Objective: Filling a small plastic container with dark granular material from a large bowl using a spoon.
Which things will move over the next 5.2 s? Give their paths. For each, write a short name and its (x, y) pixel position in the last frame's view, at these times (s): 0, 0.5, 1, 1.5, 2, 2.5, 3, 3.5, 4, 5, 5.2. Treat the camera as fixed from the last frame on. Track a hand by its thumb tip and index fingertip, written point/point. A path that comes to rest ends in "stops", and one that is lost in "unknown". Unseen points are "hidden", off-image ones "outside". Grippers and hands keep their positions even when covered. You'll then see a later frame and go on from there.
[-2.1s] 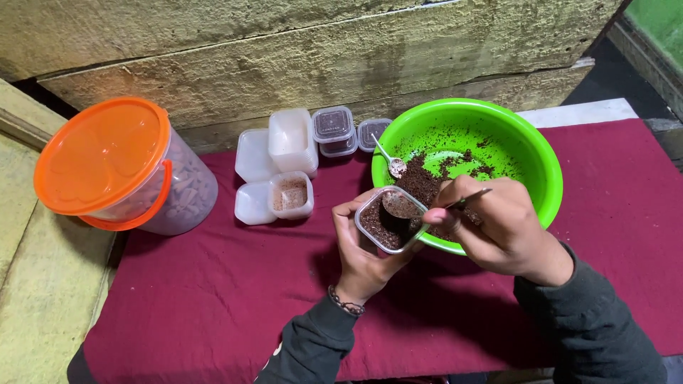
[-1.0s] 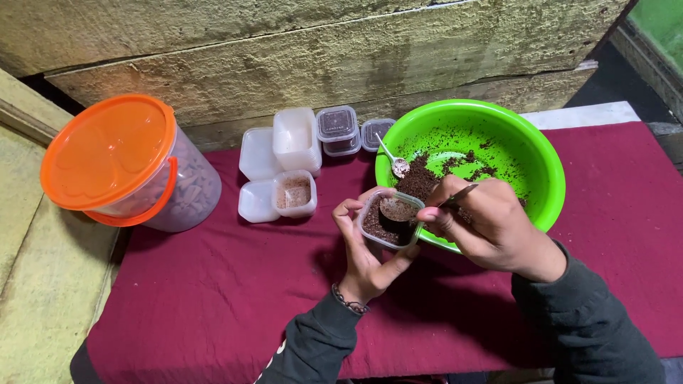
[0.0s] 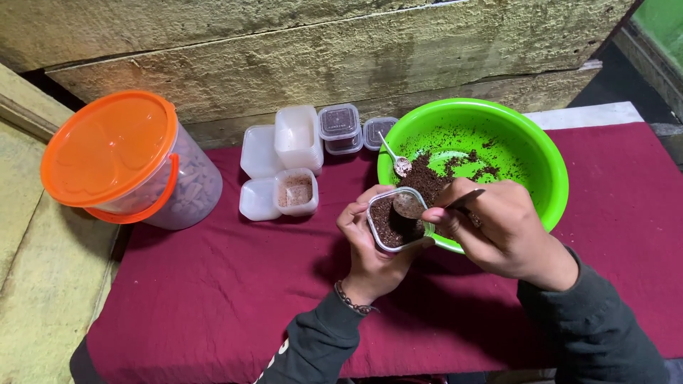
small clear square plastic container: (398, 220) (399, 220) (400, 222) (395, 220) (384, 212) (385, 211) (385, 212) stops
long metal spoon: (435, 210) (427, 212) (438, 208) (429, 218) (534, 157) (503, 139) (511, 145) (509, 147) (515, 138) (513, 148) (510, 151)
left hand: (430, 237)/(368, 206) (433, 229)/(369, 206) (429, 235)/(362, 209) (427, 226)/(359, 209) (412, 227)/(352, 193) (412, 226)/(354, 190) (418, 228)/(350, 189) (421, 230)/(352, 188) (420, 228)/(353, 187) (421, 230)/(358, 191) (421, 230)/(359, 192)
right hand: (434, 210)/(437, 221) (420, 211)/(426, 227) (436, 204)/(444, 220) (421, 218)/(430, 234) (509, 153)/(506, 168) (508, 137)/(503, 141) (521, 140)/(518, 132) (514, 127)/(516, 124) (529, 128)/(535, 121) (537, 170)/(535, 163) (533, 174)/(531, 170)

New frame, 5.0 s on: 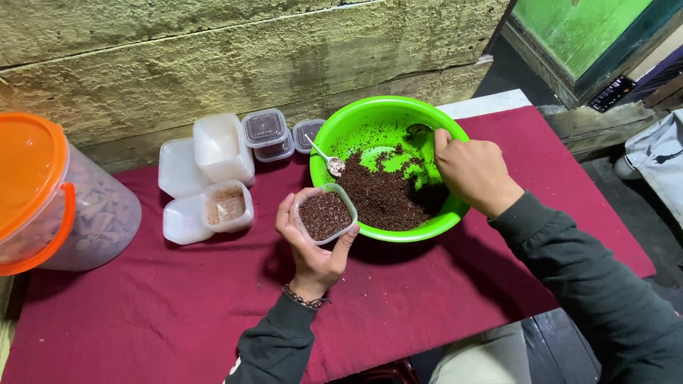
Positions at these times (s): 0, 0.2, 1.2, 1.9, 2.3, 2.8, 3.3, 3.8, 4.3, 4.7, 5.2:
small clear square plastic container: (324, 214) (326, 215) (326, 213) (325, 211) (327, 210) (345, 187) (347, 199) (341, 203) (344, 209) (338, 200) (332, 199)
long metal spoon: (432, 137) (430, 140) (397, 176) (400, 145) (413, 127) (424, 124) (418, 123) (382, 151) (369, 162) (366, 154) (360, 154)
left hand: (359, 224)/(292, 195) (359, 224)/(293, 195) (360, 223)/(295, 192) (357, 221)/(295, 192) (359, 220)/(296, 191) (375, 203)/(312, 165) (376, 215)/(318, 180) (370, 220)/(306, 181) (372, 230)/(303, 173) (355, 226)/(329, 178) (346, 227)/(335, 174)
right hand: (454, 154)/(452, 148) (451, 158)/(449, 155) (402, 176)/(404, 172) (407, 118)/(408, 131) (432, 86)/(428, 104) (455, 71)/(447, 88) (451, 72)/(446, 87) (405, 107)/(399, 120) (393, 118)/(385, 131) (399, 113)/(383, 123) (385, 130)/(377, 131)

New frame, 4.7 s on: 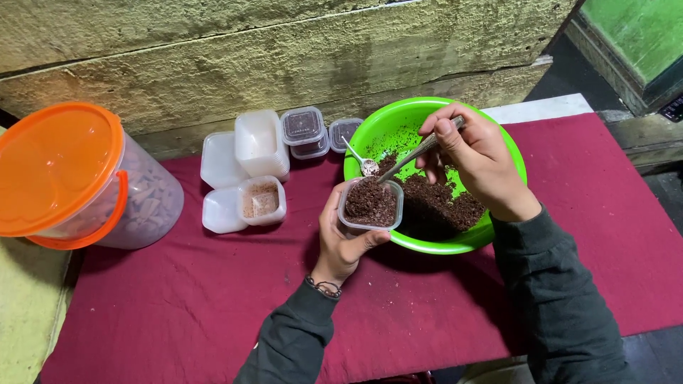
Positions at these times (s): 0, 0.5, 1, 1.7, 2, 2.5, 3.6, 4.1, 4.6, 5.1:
small clear square plastic container: (370, 206) (364, 206) (358, 208) (358, 211) (361, 215) (368, 220) (372, 224) (370, 223) (375, 222) (363, 210)
long metal spoon: (403, 162) (398, 162) (400, 164) (410, 164) (419, 160) (422, 162) (422, 175) (414, 185) (410, 176) (402, 176)
left hand: (386, 235)/(363, 183) (377, 236)/(369, 180) (388, 243)/(369, 183) (385, 245)/(368, 181) (388, 250)/(371, 186) (391, 259)/(382, 196) (390, 271)/(393, 204) (397, 267)/(388, 192) (396, 257)/(380, 187) (395, 238)/(362, 177)
right hand: (443, 121)/(424, 131) (426, 139)/(417, 139) (428, 144)/(422, 144) (443, 156)/(436, 156) (470, 147)/(463, 145) (463, 135)/(463, 139) (451, 144)/(449, 151) (438, 144)/(436, 153) (430, 143)/(430, 150) (427, 144)/(422, 151)

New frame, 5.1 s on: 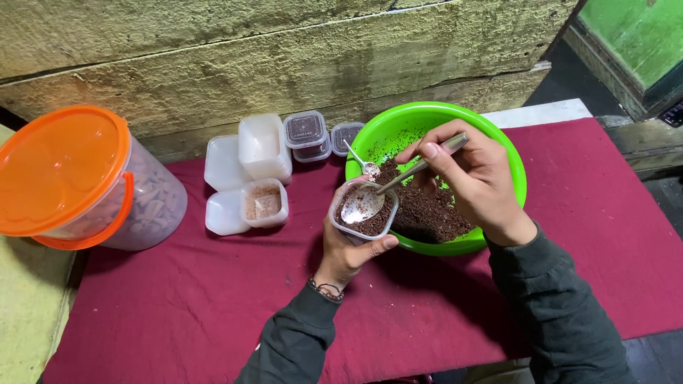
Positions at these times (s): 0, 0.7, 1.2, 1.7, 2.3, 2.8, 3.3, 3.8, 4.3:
long metal spoon: (402, 177) (401, 188) (394, 187) (396, 188) (393, 200) (407, 175) (403, 183) (405, 183) (409, 185)
left hand: (396, 240)/(363, 179) (388, 229)/(350, 177) (388, 232)/(342, 179) (388, 228)/(338, 178) (387, 227)/(348, 181) (390, 245)/(358, 189) (389, 248)/(368, 195) (378, 248)/(368, 192) (366, 240)/(363, 186)
right hand: (428, 146)/(422, 153) (429, 166)/(433, 174) (421, 168)/(426, 176) (418, 176)/(425, 182) (427, 179)/(434, 184) (444, 137)/(438, 145) (431, 143)/(424, 151) (435, 143)/(428, 151) (440, 140)/(435, 148)

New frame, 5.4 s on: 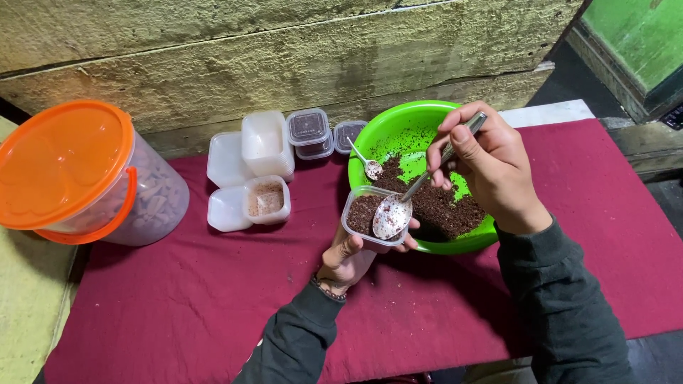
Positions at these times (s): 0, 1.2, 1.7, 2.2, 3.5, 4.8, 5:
small clear square plastic container: (377, 218) (383, 223) (380, 219) (372, 210) (357, 202) (353, 205) (346, 202)
long metal spoon: (422, 179) (416, 184) (409, 182) (404, 178) (395, 187) (395, 200) (393, 200)
left hand: (357, 242)/(383, 195) (361, 243)/(399, 206) (360, 242)/(401, 206) (363, 238)/(364, 183) (386, 226)/(338, 182) (393, 208)/(328, 196) (387, 204)/(323, 194)
right hand: (458, 128)/(443, 127) (437, 136)/(427, 137) (427, 141)/(422, 137) (426, 159)/(424, 136) (407, 178)/(420, 178) (394, 198)/(403, 201) (392, 203)/(401, 203)

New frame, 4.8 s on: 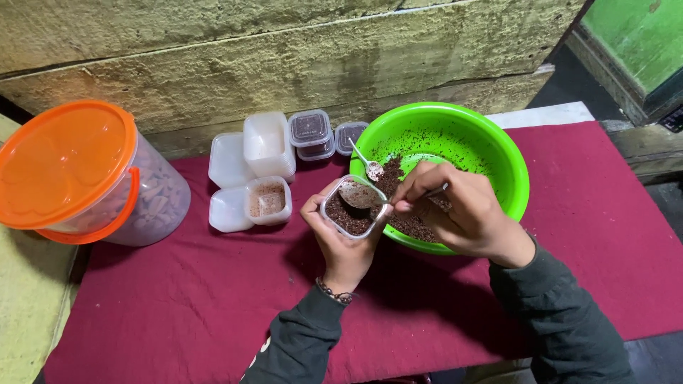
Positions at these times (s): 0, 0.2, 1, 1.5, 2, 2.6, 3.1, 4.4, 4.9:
small clear square plastic container: (353, 207) (347, 204) (351, 205) (354, 208) (361, 208) (372, 214) (368, 214) (376, 220) (376, 222)
left hand: (393, 210)/(328, 198) (387, 206)/(324, 196) (391, 209)/(327, 196) (395, 206)/(331, 195) (404, 215)/(347, 193) (409, 236)/(358, 194) (408, 236)/(356, 194) (406, 253)/(363, 200) (406, 258)/(365, 202)
right hand: (395, 200)/(404, 202) (393, 205)/(401, 205) (387, 204)/(392, 207) (392, 207)/(401, 206) (398, 193)/(408, 192) (417, 182)/(427, 180) (414, 183)/(424, 181) (425, 171)/(436, 168) (424, 176)/(434, 171)

